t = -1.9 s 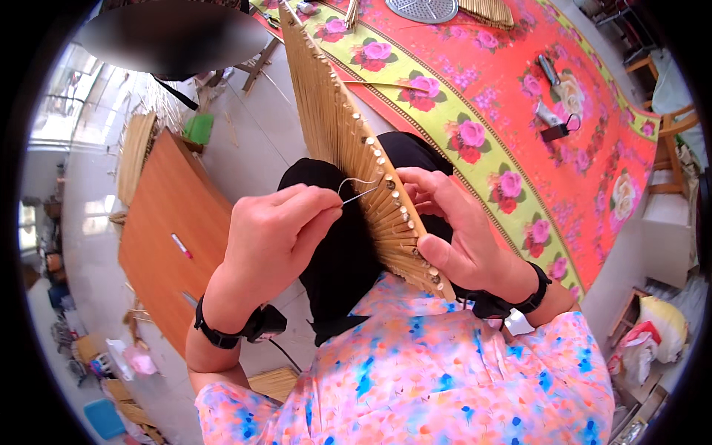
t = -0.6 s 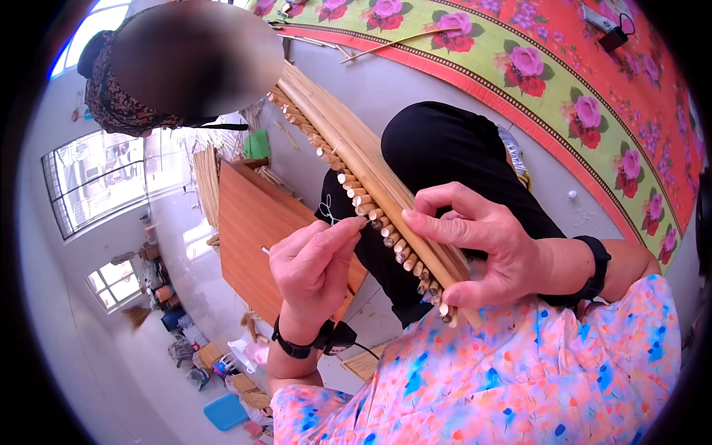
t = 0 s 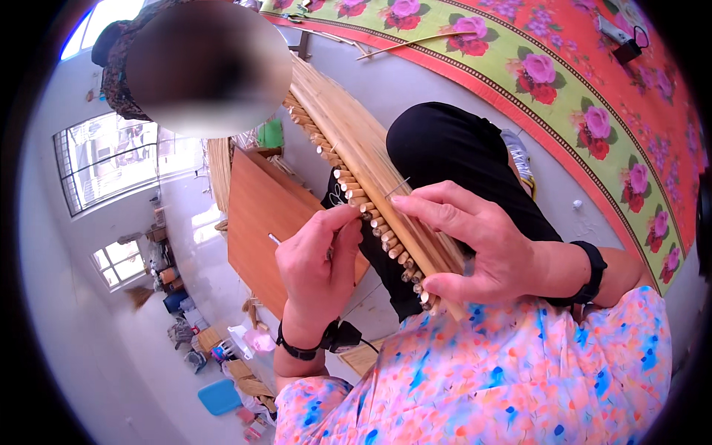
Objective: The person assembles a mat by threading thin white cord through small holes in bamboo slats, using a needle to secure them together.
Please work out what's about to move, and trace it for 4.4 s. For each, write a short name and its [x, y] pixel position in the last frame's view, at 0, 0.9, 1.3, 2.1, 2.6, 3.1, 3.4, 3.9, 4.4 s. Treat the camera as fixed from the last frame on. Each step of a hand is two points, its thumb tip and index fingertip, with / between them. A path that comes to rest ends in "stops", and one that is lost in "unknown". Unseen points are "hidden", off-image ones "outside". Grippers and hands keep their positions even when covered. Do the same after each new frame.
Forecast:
bamboo slat mat: [362, 172] [360, 154] [354, 162] [338, 183] [329, 162] [319, 168] [259, 123] [371, 85] [408, 52]
long metal needle: [400, 185] [409, 176] [407, 190] [369, 247] stops
thin white cord: [335, 197] hidden hidden hidden hidden [290, 280] hidden hidden hidden
left hand: [350, 221]/[352, 216] [361, 212]/[355, 212] [356, 227]/[349, 218] [303, 205]/[275, 177] [299, 165]/[278, 142] [255, 184]/[248, 164] [233, 174]/[219, 160] [345, 107]/[348, 95] [445, 138]/[473, 125]
right hand: [428, 282]/[400, 199] [427, 283]/[403, 203] [422, 319]/[396, 218] [401, 342]/[364, 266] [403, 336]/[366, 263] [403, 286]/[364, 251] [459, 215]/[455, 176] [425, 55]/[429, 45] [400, 5]/[446, 7]

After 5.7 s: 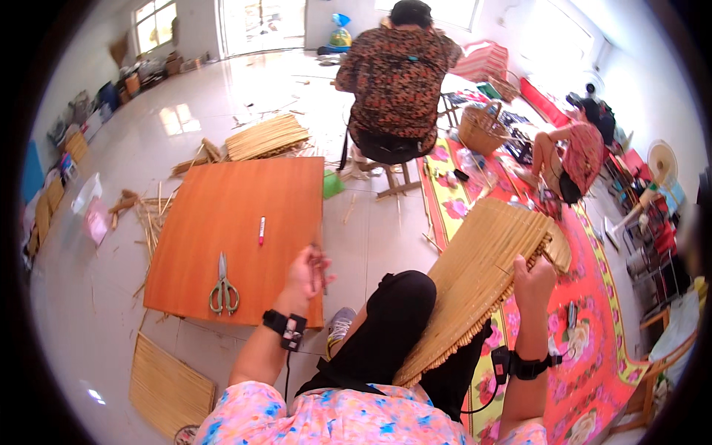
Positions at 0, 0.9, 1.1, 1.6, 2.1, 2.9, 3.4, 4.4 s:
long metal needle: [452, 314] [452, 314] [495, 265] [430, 245] [452, 239] [492, 327] hidden hidden
thin white cord: hidden hidden hidden [482, 248] [477, 289] [502, 298] [494, 295] [406, 242]
dark brown pliers: [319, 265] [482, 283] [487, 281] [428, 259] [450, 265] [288, 285] [291, 290] [291, 290]
left hand: [309, 250]/[318, 256] [476, 304]/[470, 300] [482, 301]/[475, 297] [446, 280]/[439, 284] [445, 289]/[435, 290] [290, 289]/[283, 280] [457, 319]/[473, 304] [326, 188]/[329, 191]
right hand: [519, 256]/[526, 264] [513, 253]/[521, 258] [511, 250]/[518, 256] [513, 248]/[522, 265] [481, 260]/[487, 248] [499, 333]/[492, 333] [465, 322]/[461, 318] [522, 278]/[523, 268]

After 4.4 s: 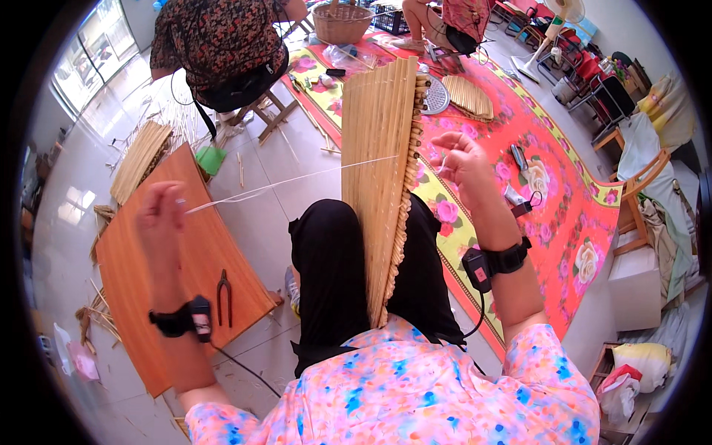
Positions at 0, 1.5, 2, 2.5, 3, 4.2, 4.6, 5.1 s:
bamboo slat mat: [380, 172] [386, 186] [392, 192] [392, 187] [388, 186] [305, 174] [359, 168] [369, 155]
long metal needle: hidden hidden [384, 236] [394, 235] [386, 230] hidden [348, 201] [379, 195]
thin white cord: [284, 181] [273, 254] [392, 234] [392, 230] [385, 225] hidden [339, 215] [372, 188]
left hand: [169, 188]/[175, 188] [90, 233]/[88, 220] [355, 245]/[366, 231] [365, 242]/[371, 234] [349, 231]/[364, 217] [287, 239]/[292, 230] [323, 212]/[334, 199] [338, 206]/[346, 193]
right hand: [441, 151]/[436, 138] [415, 198]/[433, 194] [400, 246]/[415, 232] [403, 247]/[415, 231] [389, 238]/[397, 223] [337, 253]/[347, 199] [355, 215]/[374, 175] [385, 206]/[398, 196]

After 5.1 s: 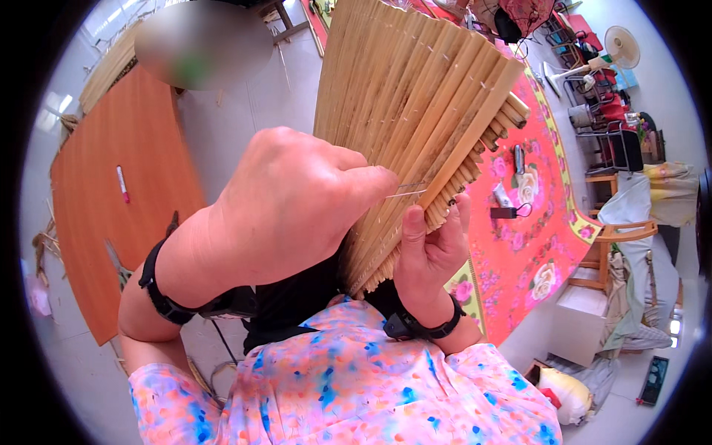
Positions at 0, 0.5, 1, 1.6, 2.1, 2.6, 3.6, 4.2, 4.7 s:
bamboo slat mat: [406, 128] [410, 129] [410, 127] [409, 131] [377, 101] [391, 97] [396, 91] [402, 92] [406, 89]
long metal needle: [409, 192] [411, 189] [407, 189] [396, 188] [309, 194] [314, 198] [339, 182] [375, 157] [390, 155]
thin white cord: [409, 187] [412, 185] [408, 184] [395, 183] [292, 203] [286, 200] hidden [315, 200] [323, 219]
left hand: [353, 194]/[372, 180] [361, 192]/[379, 180] [359, 192]/[376, 181] [348, 188]/[369, 177] [292, 185]/[304, 173] [301, 183]/[314, 170] [330, 179]/[339, 174] [335, 173]/[341, 166] [350, 169]/[348, 158]
right hand: [409, 204]/[424, 191] [414, 204]/[424, 198] [411, 203]/[422, 196] [392, 206]/[420, 178] [344, 213]/[389, 158] [354, 209]/[392, 155] [364, 207]/[398, 156] [364, 201]/[406, 150] [365, 204]/[407, 149]

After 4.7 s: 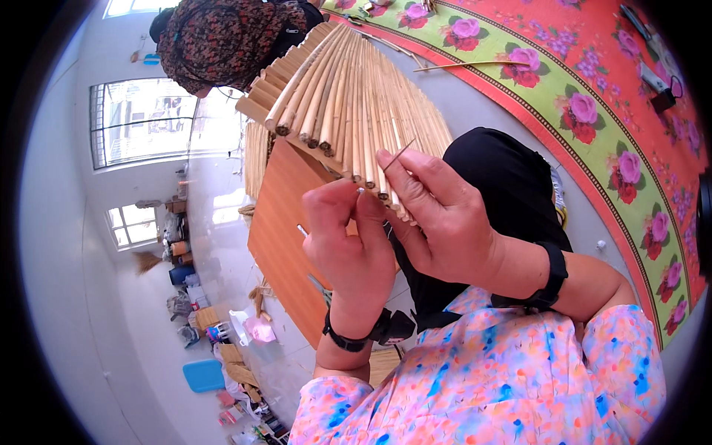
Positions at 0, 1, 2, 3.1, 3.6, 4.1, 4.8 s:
bamboo slat mat: [347, 106] [296, 129] [356, 52] [417, 196] [421, 187] [419, 186] [414, 184]
thin white cord: [388, 229] [355, 233] hidden hidden hidden hidden hidden
dark brown pliers: [356, 262] [356, 262] [356, 262] [356, 262] [360, 252] [339, 230] [484, 208]
left hand: [363, 193]/[351, 190] [266, 133]/[244, 58] [355, 60]/[340, 45] [506, 301]/[489, 270] [375, 261]/[356, 255] [349, 242]/[356, 231] [495, 243]/[484, 238]
right hand: [399, 209]/[384, 152] [386, 155]/[356, 118] [348, 24]/[351, 41] [495, 141]/[533, 172] [490, 135]/[546, 159] [492, 134]/[546, 159] [483, 134]/[529, 157]

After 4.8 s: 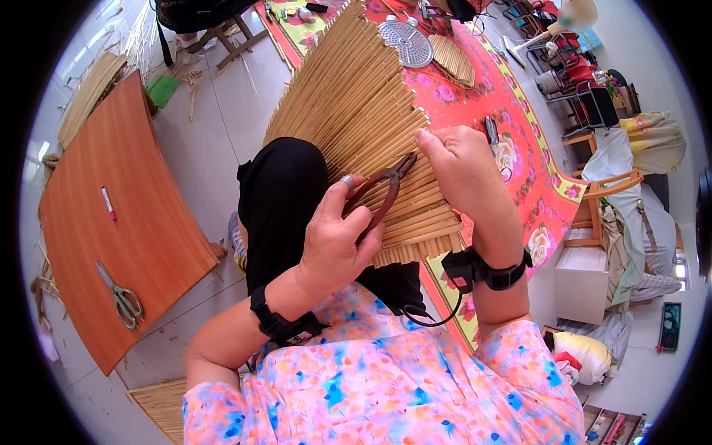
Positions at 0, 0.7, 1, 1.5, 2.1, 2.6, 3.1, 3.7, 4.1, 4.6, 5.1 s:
bamboo slat mat: [362, 139] [358, 133] [362, 149] [344, 133] [344, 133] [344, 133] [344, 133] [344, 133] [373, 143] [356, 127] [340, 87]
long metal needle: hidden hidden [265, 141] [360, 141] [427, 121] [416, 142] [446, 176] [316, 133] [253, 119] [395, 173] [389, 131]
thin white cord: hidden hidden [355, 133] [384, 178] [407, 173] [405, 175] [394, 209] [201, 177] [310, 176] [351, 206] [286, 179]
dark brown pliers: [384, 189] [388, 184] [279, 182] [339, 190] [170, 242] [171, 252] stops
left hand: [374, 226]/[365, 221] [384, 225]/[377, 221] [310, 228]/[297, 229] [327, 245]/[308, 241] [182, 253]/[172, 253] [219, 206]/[211, 175] [425, 182]/[432, 167] unknown
right hand: [421, 130]/[433, 160] [417, 132]/[429, 160] [415, 132]/[435, 153] [395, 154]/[385, 149] [441, 144]/[429, 142] [431, 162]/[420, 151] [451, 170]/[442, 153] [434, 138]/[425, 144] [416, 134]/[415, 143] [415, 127]/[417, 142] [417, 128]/[428, 147]

